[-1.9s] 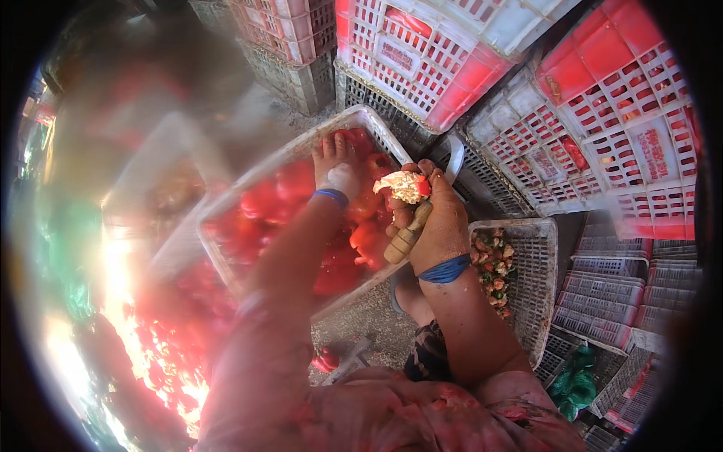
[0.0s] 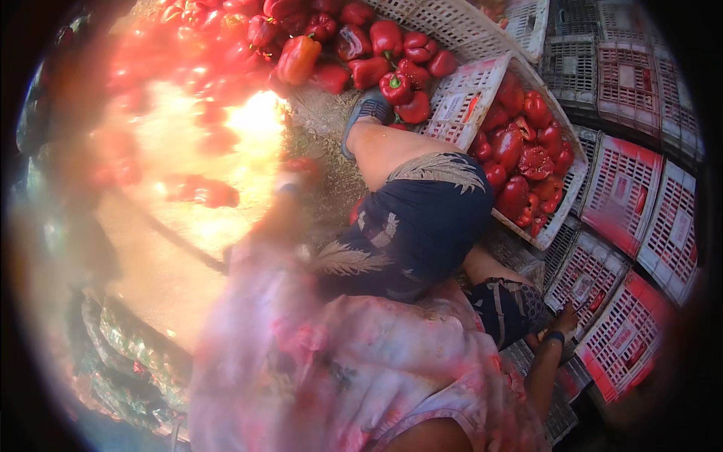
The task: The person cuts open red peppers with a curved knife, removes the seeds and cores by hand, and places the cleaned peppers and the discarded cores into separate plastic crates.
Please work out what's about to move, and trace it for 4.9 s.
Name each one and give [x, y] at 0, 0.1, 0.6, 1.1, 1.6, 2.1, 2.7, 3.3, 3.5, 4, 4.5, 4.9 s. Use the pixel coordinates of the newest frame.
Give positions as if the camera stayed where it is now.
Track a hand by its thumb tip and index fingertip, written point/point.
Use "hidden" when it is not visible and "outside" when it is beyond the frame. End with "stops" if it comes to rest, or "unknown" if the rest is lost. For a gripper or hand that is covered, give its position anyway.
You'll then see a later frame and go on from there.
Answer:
curved knife with wooden handle: [564, 313] [570, 323] [574, 289] [592, 207] [583, 192] [585, 201] [588, 206] [580, 209] [585, 208] [607, 220] [576, 187] [566, 187]
dark red pepper: [300, 168] [312, 166] [323, 150] [532, 78] [549, 127] [551, 133] [539, 157] [542, 161] [529, 160] [525, 151] [506, 141] [510, 137]
pepper core with green stem: hidden hidden hidden hidden hidden hidden hidden hidden hidden [568, 171] [571, 179] [574, 186]
left hand: [316, 178]/[306, 171] [326, 179]/[319, 169] [336, 152]/[341, 144] [601, 136]/[582, 76] [594, 192]/[605, 147] [617, 174]/[602, 153] [562, 174]/[570, 169] [592, 185]/[588, 181] [588, 165]/[586, 176] [578, 157]/[582, 173] [567, 156]/[569, 170] [555, 148]/[549, 149]
right hand: [556, 315]/[561, 315] [571, 314]/[572, 315] [582, 275]/[579, 273] [575, 203]/[579, 190] [581, 187]/[573, 186] [574, 183]/[584, 177] [585, 191]/[587, 175] [597, 193]/[588, 186] [587, 194]/[582, 188] [597, 199]/[610, 195] [567, 193]/[576, 191] [564, 182]/[564, 185]

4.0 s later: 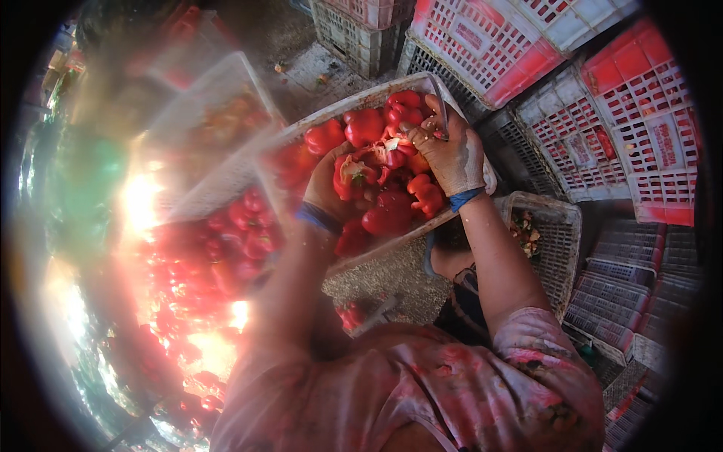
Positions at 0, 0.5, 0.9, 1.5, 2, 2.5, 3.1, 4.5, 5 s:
curved knife with wooden handle: [444, 124] [358, 180] [379, 172] [372, 194] [558, 147] [565, 145] [561, 224] [540, 154] [396, 206]
dark red pepper: [356, 176] [338, 190] [349, 173] [341, 185] [443, 164] [452, 183] [470, 173] hidden hidden
pepper core with green stem: [351, 171] [349, 181] [347, 191] [344, 208] [544, 126] [549, 122] [548, 229] hidden hidden
large red pepper: hidden hidden hidden hidden hidden hidden hidden [295, 335] [205, 263]
left hand: [346, 145]/[364, 148] [348, 154]/[365, 155] [343, 159]/[348, 160] [350, 149]/[359, 148] [466, 165]/[452, 158] [471, 184]/[471, 174] [198, 224]/[196, 219] [300, 337]/[300, 337] [207, 274]/[198, 255]
right hand: [402, 138]/[406, 110] [358, 198]/[362, 182] [365, 180]/[377, 172] [358, 192]/[357, 186] [546, 130]/[543, 123] [556, 125]/[550, 119] [553, 219]/[554, 222] [525, 152]/[532, 152] [385, 215]/[376, 189]

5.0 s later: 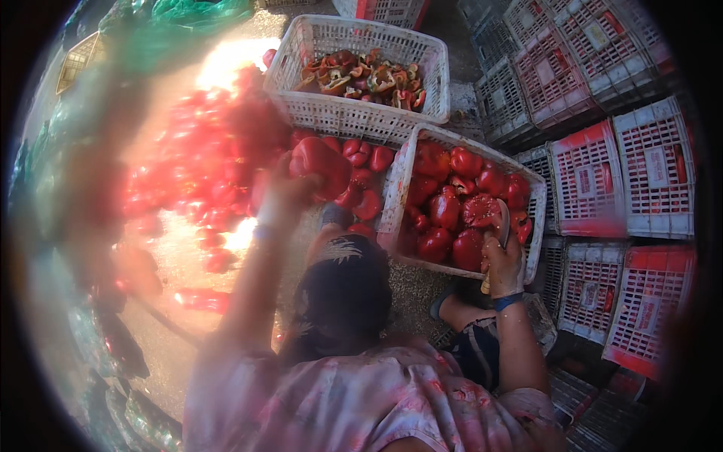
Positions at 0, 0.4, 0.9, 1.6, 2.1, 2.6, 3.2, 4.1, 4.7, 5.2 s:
curved knife with wooden handle: [499, 245] [509, 215] [499, 204] [512, 208] [529, 227] [517, 212] [505, 221] [561, 241] [590, 278] [578, 253]
large red pepper: [320, 167] [498, 164] [496, 174] [496, 178] [507, 202] [483, 193] [484, 212] [503, 221] [508, 229] [520, 241]
round seedy pepper core: hidden hidden hidden hidden [495, 226] [483, 204] [498, 221] [548, 227] [583, 253] [571, 246]
left hand: [319, 179]/[311, 154] [507, 192]/[494, 145] [499, 189]/[496, 158] [502, 173]/[496, 159] [501, 178]/[505, 183] [491, 162]/[487, 165] [501, 181]/[503, 191] [516, 191]/[514, 203] [510, 250]/[503, 241] [578, 242]/[568, 239]
right hand: [488, 246]/[492, 225] [501, 218]/[518, 186] [494, 212]/[500, 196] [499, 196]/[496, 190] [533, 212]/[515, 205] [510, 206]/[517, 197] [498, 223]/[502, 215] [557, 227]/[553, 225] [589, 260]/[591, 260] [574, 250]/[576, 250]

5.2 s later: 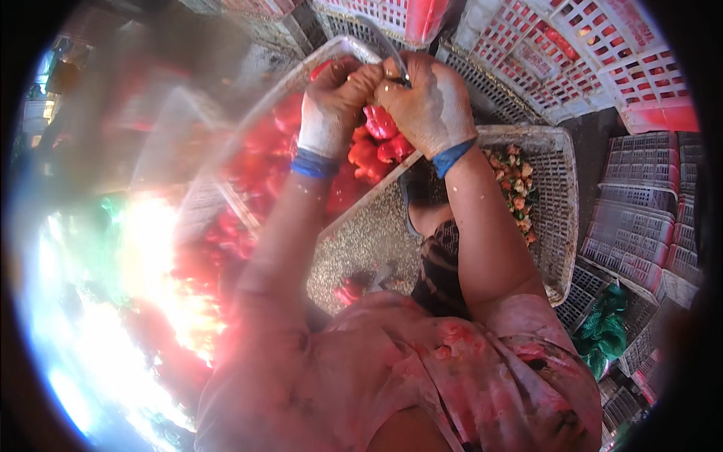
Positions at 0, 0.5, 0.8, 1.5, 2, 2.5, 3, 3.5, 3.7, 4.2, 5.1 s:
curved knife with wooden handle: [402, 72] [382, 160] [342, 176] [516, 128] [381, 142] [416, 137] [281, 164] [273, 161] [269, 167] [294, 155] [297, 155]
round seedy pepper core: [378, 81] [338, 135] [317, 146] hidden hidden hidden hidden hidden hidden hidden hidden
red pepper with green stem: [351, 290] [351, 290] [351, 290] [351, 290] [354, 295] [379, 274] [250, 183] [240, 164] [244, 163] [231, 161] [275, 174]
left hand: [377, 66]/[374, 76] [330, 133]/[321, 112] [299, 153]/[301, 131] [335, 273]/[333, 267] [363, 295]/[357, 294] [383, 274]/[378, 273] [252, 201]/[248, 167] [247, 177]/[212, 152] [251, 177]/[219, 150] [230, 177]/[215, 141] [251, 161]/[268, 159]
right hand: [386, 81]/[394, 73] [340, 123]/[335, 100] [299, 145]/[305, 129] [495, 98]/[491, 100] [359, 120]/[367, 121] [404, 99]/[396, 102] [255, 172]/[263, 152] [273, 164]/[250, 136] [270, 173]/[247, 144] [272, 148]/[268, 145] [261, 172]/[271, 152]

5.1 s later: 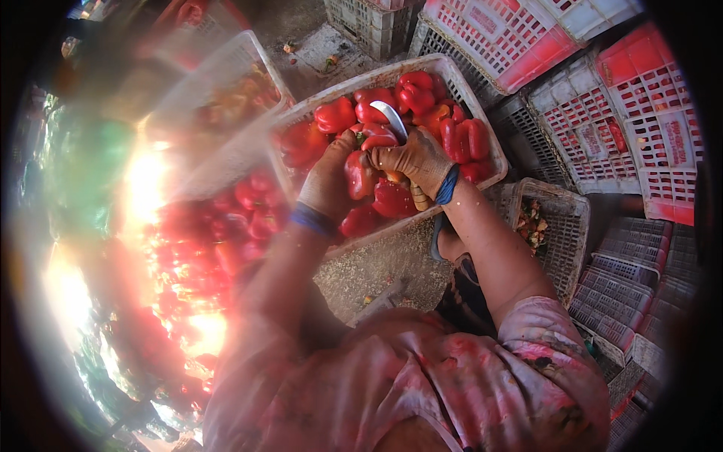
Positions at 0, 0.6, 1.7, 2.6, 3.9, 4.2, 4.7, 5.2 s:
curved knife with wooden handle: [407, 149] [421, 149] [394, 145] [419, 136] [573, 201] [547, 163] [470, 169] [360, 193]
red pepper with green stem: [369, 158] [381, 150] [367, 155] [388, 153] [382, 148] stops
orange-red pepper: hidden hidden hidden hidden hidden [231, 254] [234, 246] [205, 227]
left hand: [349, 135]/[366, 141] [346, 115]/[361, 113] [350, 124]/[353, 130] [373, 117]/[375, 118] [222, 182]/[214, 177] [239, 249]/[233, 255] [236, 240]/[233, 248] [204, 219]/[203, 210]
right hand: [368, 151]/[374, 135] [411, 108]/[397, 124] [371, 129]/[364, 129] [410, 104]/[385, 107] [564, 196]/[566, 197] [530, 149]/[535, 137] [458, 156]/[459, 144] [345, 193]/[340, 167]

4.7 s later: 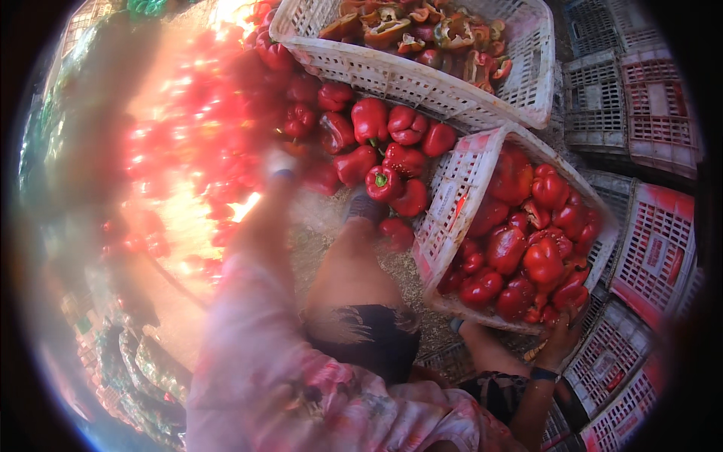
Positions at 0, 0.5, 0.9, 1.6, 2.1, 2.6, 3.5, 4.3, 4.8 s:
curved knife with wooden handle: [561, 325] [528, 302] [598, 335] [582, 298] [588, 333] [574, 305] [583, 319] [575, 321] hidden
orange-red pepper: [290, 150] [351, 165] [607, 296] [605, 275] [590, 312] [577, 290] [593, 298] [587, 305] [560, 276]
large white pepper core: hidden hidden hidden hidden hidden hidden [614, 280] [595, 304] [624, 389]
left hand: [300, 147]/[286, 151] [369, 161]/[364, 132] [602, 311]/[639, 233] [614, 278]/[614, 232] [589, 310]/[596, 284] [585, 296]/[592, 254] [594, 291]/[598, 257] [609, 307]/[605, 289] [629, 389]/[635, 379]
right hand: [567, 312]/[570, 300] [523, 294]/[532, 258] [584, 324]/[631, 317] [580, 292]/[573, 265] [587, 330]/[590, 300] [575, 294]/[575, 272] [606, 301]/[597, 286] [592, 302]/[586, 290] [565, 285]/[562, 268]

